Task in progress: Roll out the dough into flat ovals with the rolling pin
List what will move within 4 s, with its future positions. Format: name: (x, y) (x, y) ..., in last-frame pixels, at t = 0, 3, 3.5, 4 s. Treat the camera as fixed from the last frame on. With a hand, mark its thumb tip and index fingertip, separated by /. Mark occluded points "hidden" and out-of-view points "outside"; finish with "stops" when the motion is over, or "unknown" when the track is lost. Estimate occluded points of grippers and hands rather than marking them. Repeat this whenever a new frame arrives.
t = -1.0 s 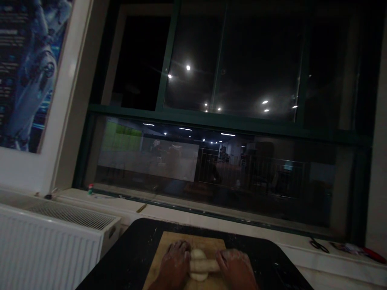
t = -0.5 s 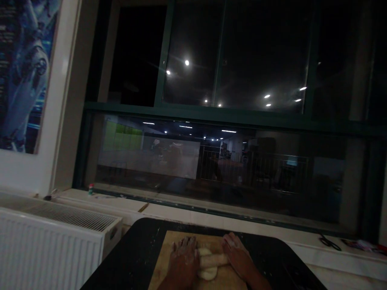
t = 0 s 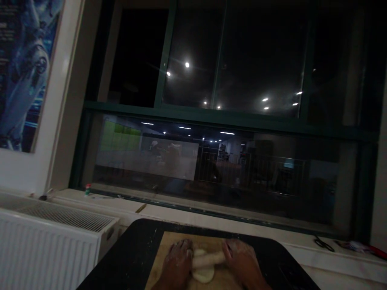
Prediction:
wooden rolling pin: (208, 260) (211, 263) (203, 275) (211, 270)
left hand: (185, 256)/(192, 251) (192, 243)/(198, 236) (188, 253)/(195, 244) (191, 247)/(196, 244)

